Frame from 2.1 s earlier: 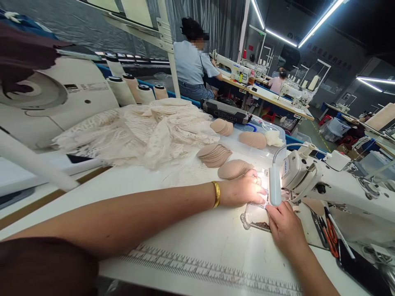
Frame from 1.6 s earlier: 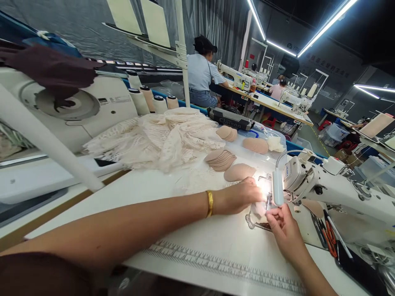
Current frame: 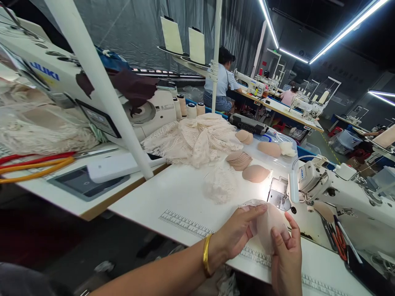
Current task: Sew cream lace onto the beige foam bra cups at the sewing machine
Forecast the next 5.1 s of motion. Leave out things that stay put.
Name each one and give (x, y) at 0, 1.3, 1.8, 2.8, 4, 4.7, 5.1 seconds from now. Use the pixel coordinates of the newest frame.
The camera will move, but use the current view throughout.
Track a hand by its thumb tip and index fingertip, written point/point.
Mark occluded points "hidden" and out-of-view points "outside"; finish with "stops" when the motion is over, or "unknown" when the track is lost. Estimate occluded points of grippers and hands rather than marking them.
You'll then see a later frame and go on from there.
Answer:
beige foam cup with cream lace: (269, 225) (281, 227) (280, 227) (278, 214) (280, 203) (280, 201) (280, 198)
left hand: (269, 207)/(270, 210) (267, 220)/(269, 228) (265, 219)/(269, 226) (266, 204)/(268, 207) (265, 222)/(270, 213) (265, 200)/(271, 209) (266, 197)/(272, 206)
right hand: (277, 227)/(287, 213) (292, 217)/(280, 212) (293, 217)/(281, 211) (296, 217)/(287, 216) (296, 214)/(286, 211) (290, 213)/(282, 210) (289, 214)/(284, 206)

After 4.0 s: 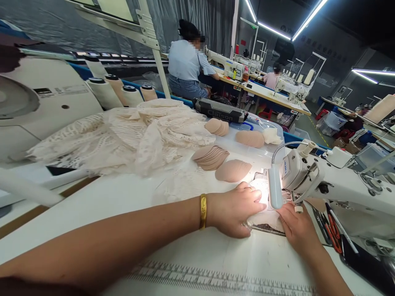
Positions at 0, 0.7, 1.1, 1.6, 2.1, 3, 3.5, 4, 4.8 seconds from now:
beige foam cup with cream lace: (264, 206) (264, 203) (264, 198) (262, 196) (263, 196) (263, 197) (262, 198) (263, 183) (261, 181)
cream lace piece: (183, 183) (183, 183) (183, 183) (183, 183) (183, 183) (183, 183) (183, 183) (183, 183) (152, 249)
left hand: (248, 230)/(253, 218) (247, 203)/(254, 214) (248, 198)/(256, 209) (250, 200)/(253, 208) (250, 201)/(256, 209) (253, 205)/(255, 207) (255, 212)/(252, 220) (261, 199)/(258, 205) (200, 230)/(195, 237)
right hand: (285, 213)/(273, 211) (278, 214)/(268, 210) (277, 213)/(271, 204) (281, 212)/(276, 206) (284, 208)/(281, 204) (283, 211)/(281, 207) (275, 220)/(267, 219) (276, 211)/(270, 208) (259, 236)/(252, 227)

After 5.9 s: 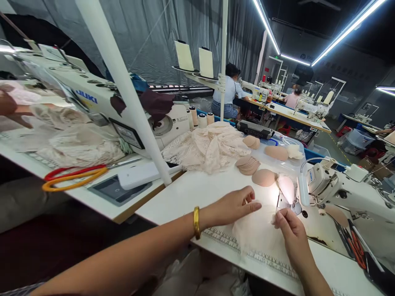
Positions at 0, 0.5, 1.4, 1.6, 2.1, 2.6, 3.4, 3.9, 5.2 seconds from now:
cream lace piece: (256, 226) (256, 218) (282, 197) (271, 189) (272, 200) (273, 200) (283, 198) (283, 198) (274, 236)
left hand: (261, 206)/(253, 202) (244, 156)/(245, 158) (273, 199)/(270, 196) (266, 205)/(262, 205) (277, 217)/(273, 216) (280, 218)/(276, 217) (288, 211)/(284, 211) (289, 205)/(285, 208) (278, 225)/(284, 225)
right hand: (277, 214)/(274, 225) (275, 208)/(271, 217) (296, 212)/(290, 211) (286, 214)/(278, 212) (297, 220)/(286, 215) (296, 223)/(283, 219) (297, 216)/(291, 214) (298, 216)/(292, 216) (289, 235)/(295, 223)

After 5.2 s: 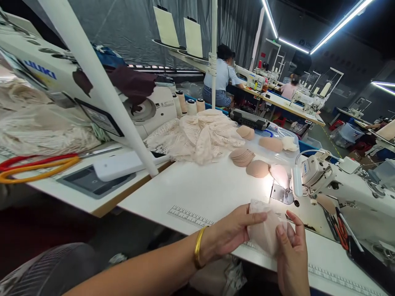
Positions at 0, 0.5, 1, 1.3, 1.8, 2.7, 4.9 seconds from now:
cream lace piece: (267, 228) (267, 226) (271, 225) (274, 223) (276, 228) (279, 221) (284, 203)
left hand: (271, 216)/(277, 215) (270, 202)/(269, 209) (274, 208)/(277, 211) (279, 210)/(282, 212) (266, 212)/(267, 218) (268, 208)/(270, 213) (280, 201)/(280, 204)
right hand: (280, 225)/(287, 213) (283, 223)/(286, 215) (288, 224)/(289, 213) (282, 231)/(288, 211) (290, 206)/(279, 209) (295, 208)/(284, 205) (297, 208)/(295, 203)

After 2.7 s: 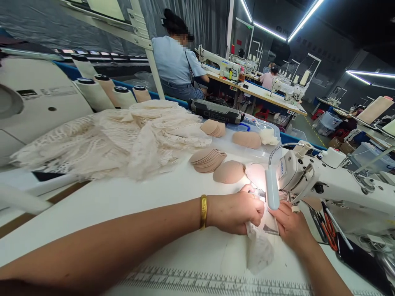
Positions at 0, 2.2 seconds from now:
cream lace piece: (260, 237) (266, 212)
left hand: (245, 224)/(246, 231) (260, 210)/(261, 213)
right hand: (280, 214)/(267, 212) (281, 215)/(278, 209)

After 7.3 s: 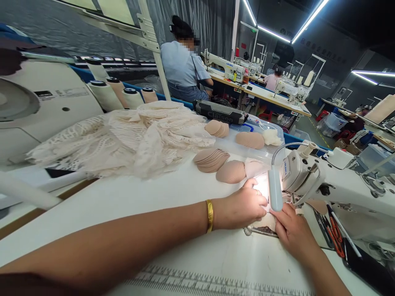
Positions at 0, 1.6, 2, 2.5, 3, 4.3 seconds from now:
beige foam cup with cream lace: (256, 169) (245, 183) (240, 187) (234, 227) (227, 236) (193, 245)
cream lace piece: (263, 196) (264, 195) (263, 193) (255, 198) (255, 198) (244, 203)
small dark thread snips: (323, 229) (323, 229) (323, 229) (323, 229) hidden (265, 225)
left hand: (259, 208)/(253, 215) (267, 211)/(269, 212) (255, 210)/(258, 214) (238, 222)/(238, 225) (223, 239)/(242, 232) (227, 226)/(222, 230)
right hand: (281, 219)/(270, 218) (279, 216)/(271, 212) (278, 215)/(272, 212) (265, 231)/(255, 222) (302, 224)/(298, 215) (266, 228)/(265, 226)

